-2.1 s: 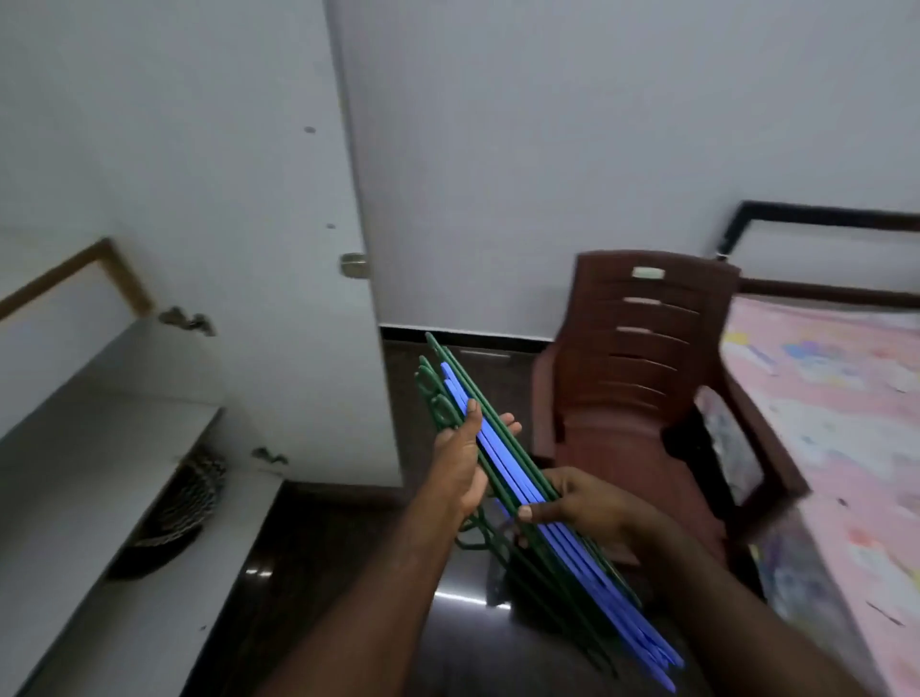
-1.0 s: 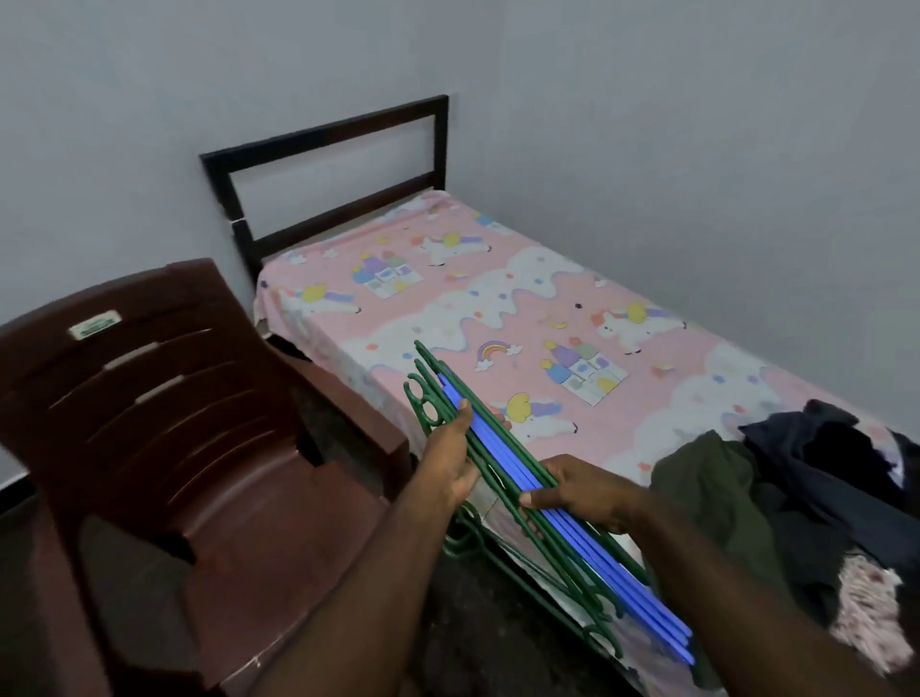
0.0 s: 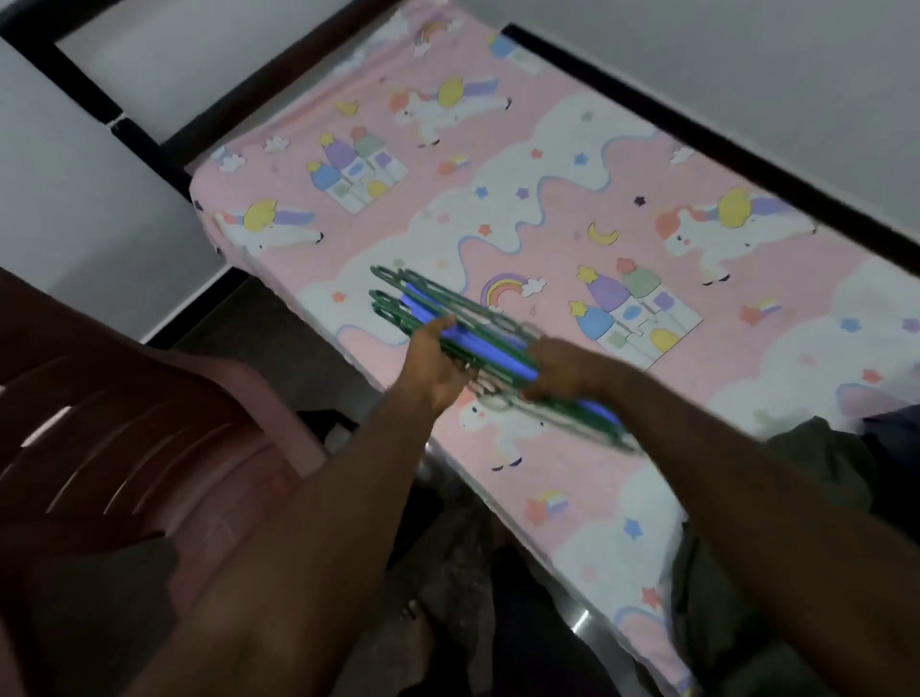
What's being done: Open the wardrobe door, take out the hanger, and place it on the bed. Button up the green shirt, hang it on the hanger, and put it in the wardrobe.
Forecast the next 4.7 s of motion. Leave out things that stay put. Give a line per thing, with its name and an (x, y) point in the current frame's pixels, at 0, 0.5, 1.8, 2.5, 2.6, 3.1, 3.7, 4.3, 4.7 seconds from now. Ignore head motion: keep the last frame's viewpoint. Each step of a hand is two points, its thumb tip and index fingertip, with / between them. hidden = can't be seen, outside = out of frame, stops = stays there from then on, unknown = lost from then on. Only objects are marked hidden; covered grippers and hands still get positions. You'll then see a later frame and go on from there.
bunch of green and blue hangers: (496, 359) (523, 324) stops
olive green shirt: (805, 474) (805, 474) (805, 474) (695, 525) (690, 525) (703, 512) (758, 500) (722, 564) (702, 566)
left hand: (457, 323)/(465, 323) (427, 432)/(435, 433) (652, 582)/(641, 560) (820, 629)/(812, 630) (834, 630)/(820, 626) (855, 604)/(816, 595) outside (609, 443)/(605, 427) (612, 433)/(619, 412)
right hand: (520, 392)/(526, 367) (544, 361)/(540, 344) (721, 650)/(747, 641) (824, 650)/(813, 643) (816, 653)/(810, 644) (860, 650)/(847, 635) outside/(913, 587) (726, 529)/(738, 512) (607, 481)/(615, 479)

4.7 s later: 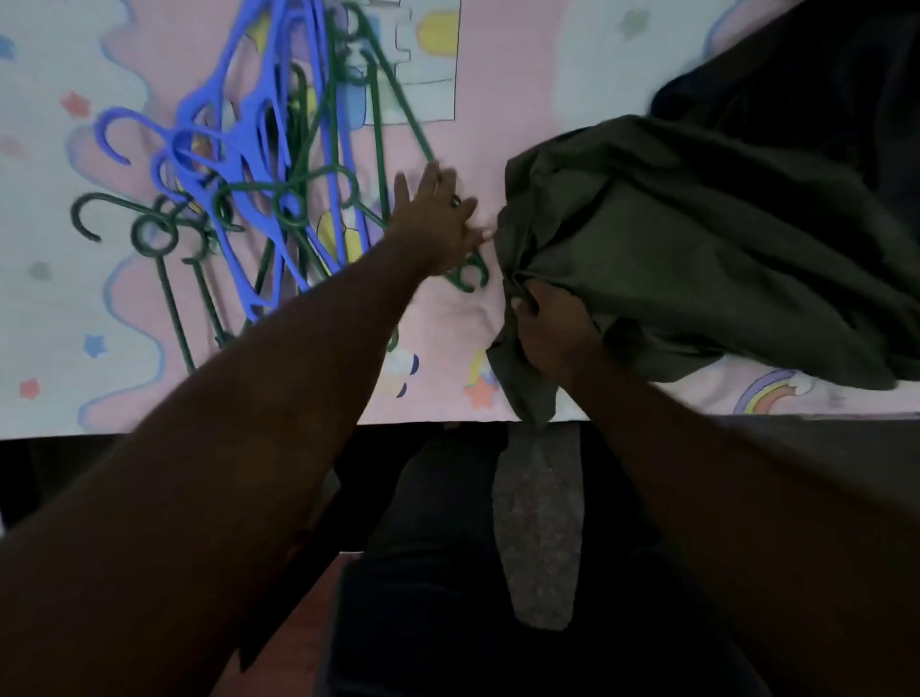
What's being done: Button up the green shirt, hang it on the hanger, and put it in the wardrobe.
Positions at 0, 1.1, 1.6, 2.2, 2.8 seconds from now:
olive green shirt: (676, 251) (846, 357) hidden outside hidden
green plastic hanger: (402, 151) (247, 259) hidden hidden hidden
left hand: (482, 228)/(471, 191) (558, 254)/(548, 290) unknown
right hand: (518, 296)/(528, 279) (493, 329)/(473, 343) outside outside outside/(898, 319)

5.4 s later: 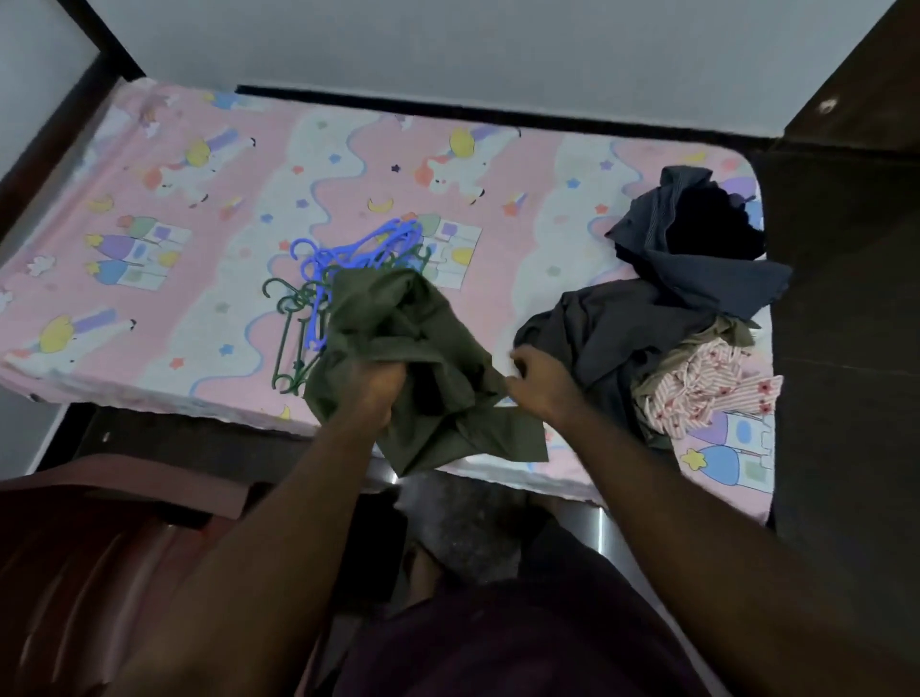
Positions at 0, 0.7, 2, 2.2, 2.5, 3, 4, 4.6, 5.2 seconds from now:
olive green shirt: (410, 366) (479, 338) (435, 370) (427, 368) (370, 245) outside outside outside outside
dark grey garment: (611, 338) (616, 325) (631, 344) stops
left hand: (418, 335)/(402, 338) (484, 355)/(478, 328) (426, 298)/(423, 255) (371, 220)/(387, 218) outside outside unknown
right hand: (508, 380)/(512, 361) (564, 402)/(560, 379) (444, 249)/(422, 242) (403, 154)/(390, 169) outside unknown

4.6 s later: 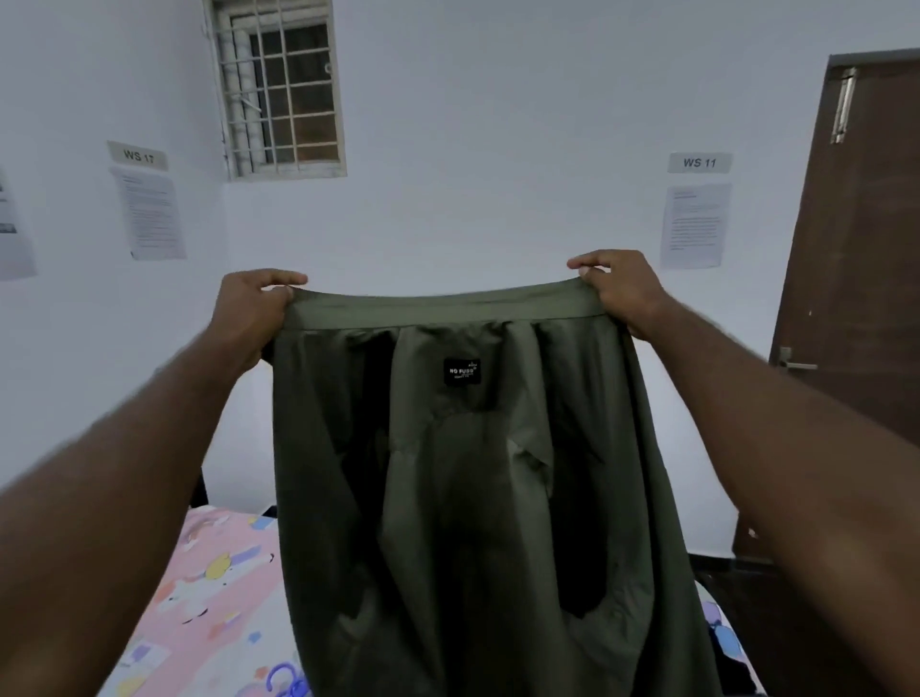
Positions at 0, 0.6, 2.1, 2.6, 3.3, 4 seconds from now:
olive green shirt: (474, 503) (469, 521) (529, 581) (541, 576) outside outside
left hand: (287, 286)/(309, 280) (356, 355)/(332, 362) (381, 477)/(386, 480) (383, 427)/(391, 413) (281, 644)/(259, 555) (387, 634)/(383, 664)
right hand: (584, 267)/(568, 263) (579, 336)/(577, 329) (599, 432)/(580, 439) (604, 411)/(597, 390) (638, 529)/(634, 516) (543, 587)/(548, 594)

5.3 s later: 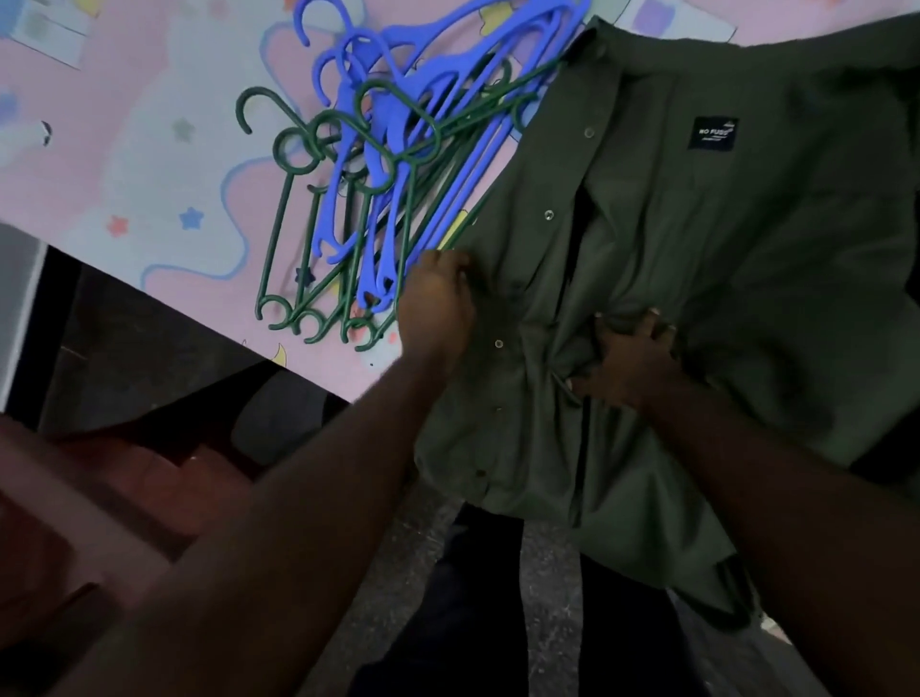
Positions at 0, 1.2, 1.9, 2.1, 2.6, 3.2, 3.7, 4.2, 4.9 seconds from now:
olive green shirt: (661, 309) (746, 379) (776, 302) (803, 309) (718, 330) (669, 353) (665, 351) (659, 352) (683, 376)
green plastic hanger: (460, 223) (805, 143) outside (735, 120) (651, 130) (651, 130) (651, 130) (647, 122) (686, 161)
left hand: (459, 271)/(462, 257) (660, 234)/(658, 256) (640, 1)/(644, 26) (761, 128)/(767, 143) (682, 195)/(661, 172) (651, 297)/(631, 276) (663, 206)/(677, 175) (674, 188)/(662, 168) (677, 271)/(680, 279)
right hand: (557, 378)/(597, 308) (846, 192)/(853, 191) outside (690, 179)/(678, 167) outside (721, 274)/(711, 264) (661, 231)/(687, 250) (729, 248)/(733, 264) (692, 286)/(704, 300)

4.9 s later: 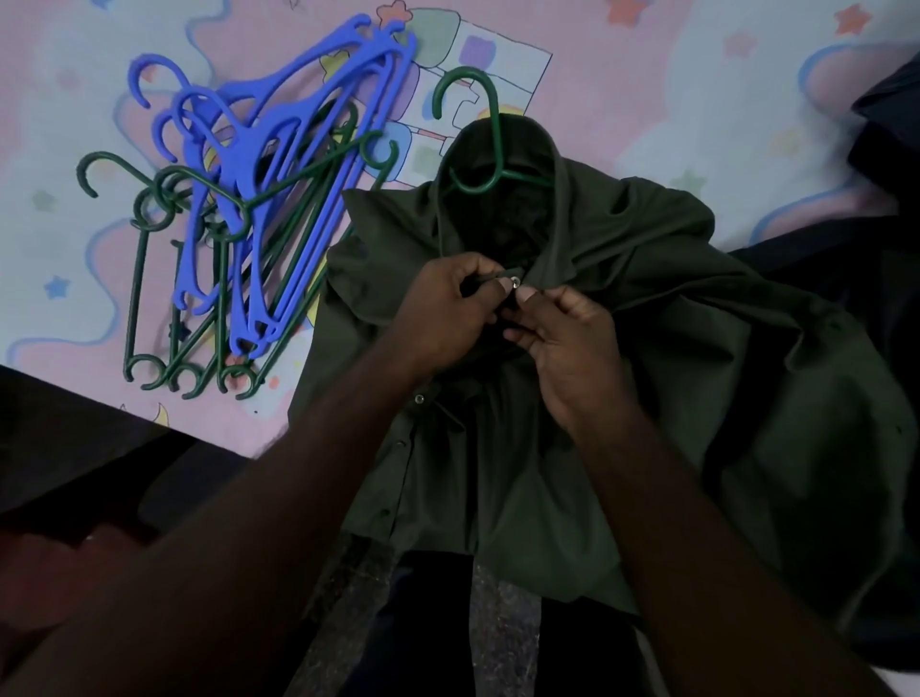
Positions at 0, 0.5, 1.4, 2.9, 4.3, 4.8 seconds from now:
olive green shirt: (532, 381) (536, 388) (535, 389) (541, 357) (541, 365) (544, 357)
left hand: (503, 280)/(508, 288) (504, 293)/(507, 301) (512, 299)/(509, 314) (521, 286)/(522, 282) (528, 314)/(528, 324) (537, 275)/(531, 272)
right hand: (520, 293)/(525, 305) (531, 305)/(526, 308) (530, 304)/(548, 319) (549, 292)/(547, 290) (533, 321)/(538, 326) (547, 270)/(541, 270)

